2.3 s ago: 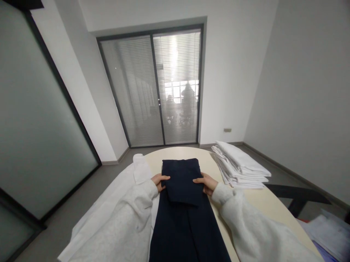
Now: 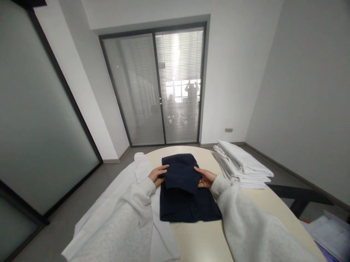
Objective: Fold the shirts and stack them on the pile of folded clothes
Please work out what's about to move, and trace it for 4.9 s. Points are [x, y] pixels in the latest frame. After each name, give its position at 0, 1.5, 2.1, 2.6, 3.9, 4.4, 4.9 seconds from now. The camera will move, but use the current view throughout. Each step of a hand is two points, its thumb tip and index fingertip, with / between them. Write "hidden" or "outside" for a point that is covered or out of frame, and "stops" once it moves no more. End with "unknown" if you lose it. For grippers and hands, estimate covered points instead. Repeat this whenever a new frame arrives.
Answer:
navy blue garment: [185, 188] [186, 193] [186, 194] [186, 194] [186, 197] [186, 198] [182, 182]
left hand: [168, 172]/[169, 166] [165, 187]/[174, 190] [167, 189]/[175, 178] [165, 188]/[169, 184] [165, 203]/[171, 205] [166, 185]/[170, 187] unknown
right hand: [192, 170]/[191, 175] [205, 193]/[199, 193] [200, 181]/[195, 179] [205, 189]/[199, 187] unknown

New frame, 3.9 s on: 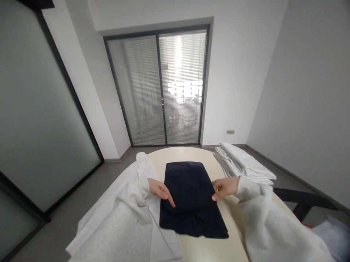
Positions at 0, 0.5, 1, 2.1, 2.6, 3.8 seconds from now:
navy blue garment: [190, 197] [189, 198] [184, 183] [183, 178] [184, 178] [185, 180]
left hand: [169, 202]/[174, 205] [169, 185]/[173, 187] unknown

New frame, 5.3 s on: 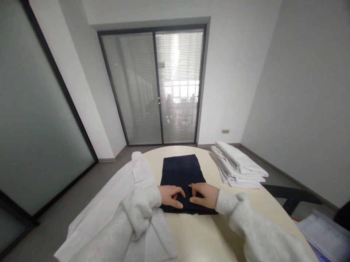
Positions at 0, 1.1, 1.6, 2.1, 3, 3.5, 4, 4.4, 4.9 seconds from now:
left hand: [181, 211]/[185, 198] [180, 198]/[182, 182] [175, 179]/[173, 169] unknown
right hand: [190, 201]/[190, 196] [182, 172]/[181, 163] [192, 177]/[193, 167] [195, 175]/[195, 167] [198, 170]/[196, 163] [200, 174]/[199, 169] [201, 172]/[201, 172] [203, 172]/[205, 173] [202, 169]/[202, 168]

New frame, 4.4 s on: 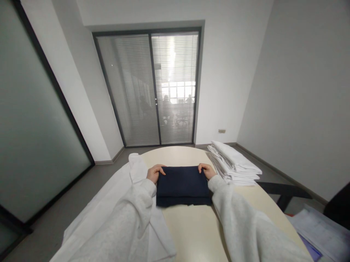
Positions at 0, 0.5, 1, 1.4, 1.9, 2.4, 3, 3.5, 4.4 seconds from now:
left hand: [160, 173]/[164, 175] [159, 171]/[161, 172] [159, 172]/[163, 175] [177, 183]/[178, 172] [176, 184]/[176, 173] [180, 188]/[182, 174] [179, 192]/[180, 174] unknown
right hand: [200, 171]/[201, 172] [198, 169]/[198, 167] [191, 166]/[187, 164] [177, 184]/[174, 172] [178, 185]/[178, 171] unknown

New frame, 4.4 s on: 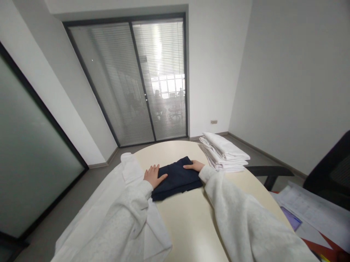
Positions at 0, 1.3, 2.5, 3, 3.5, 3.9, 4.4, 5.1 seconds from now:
navy blue garment: [176, 179] [174, 173] [179, 160] [230, 130] [229, 140] [226, 143] [222, 144] [218, 146]
left hand: [166, 175]/[159, 165] [161, 168]/[159, 165] [160, 167]/[159, 163] [161, 167]/[161, 164] [162, 168]/[162, 164] stops

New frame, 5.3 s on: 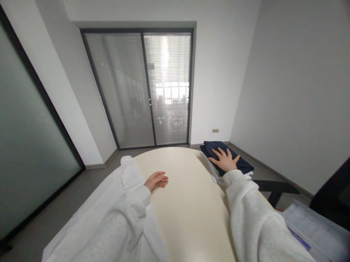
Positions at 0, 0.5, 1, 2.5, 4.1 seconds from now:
white collared shirt: [110, 200] [110, 200] [106, 205] [154, 204] [162, 203]
left hand: [164, 176]/[164, 173] [163, 176]/[164, 174] [145, 166]/[144, 165] [176, 170]/[172, 164] [154, 183]/[154, 175]
right hand: [210, 157]/[213, 149] [208, 156]/[211, 147] [206, 157]/[207, 148] [182, 180]/[175, 171] [194, 169]/[195, 169]

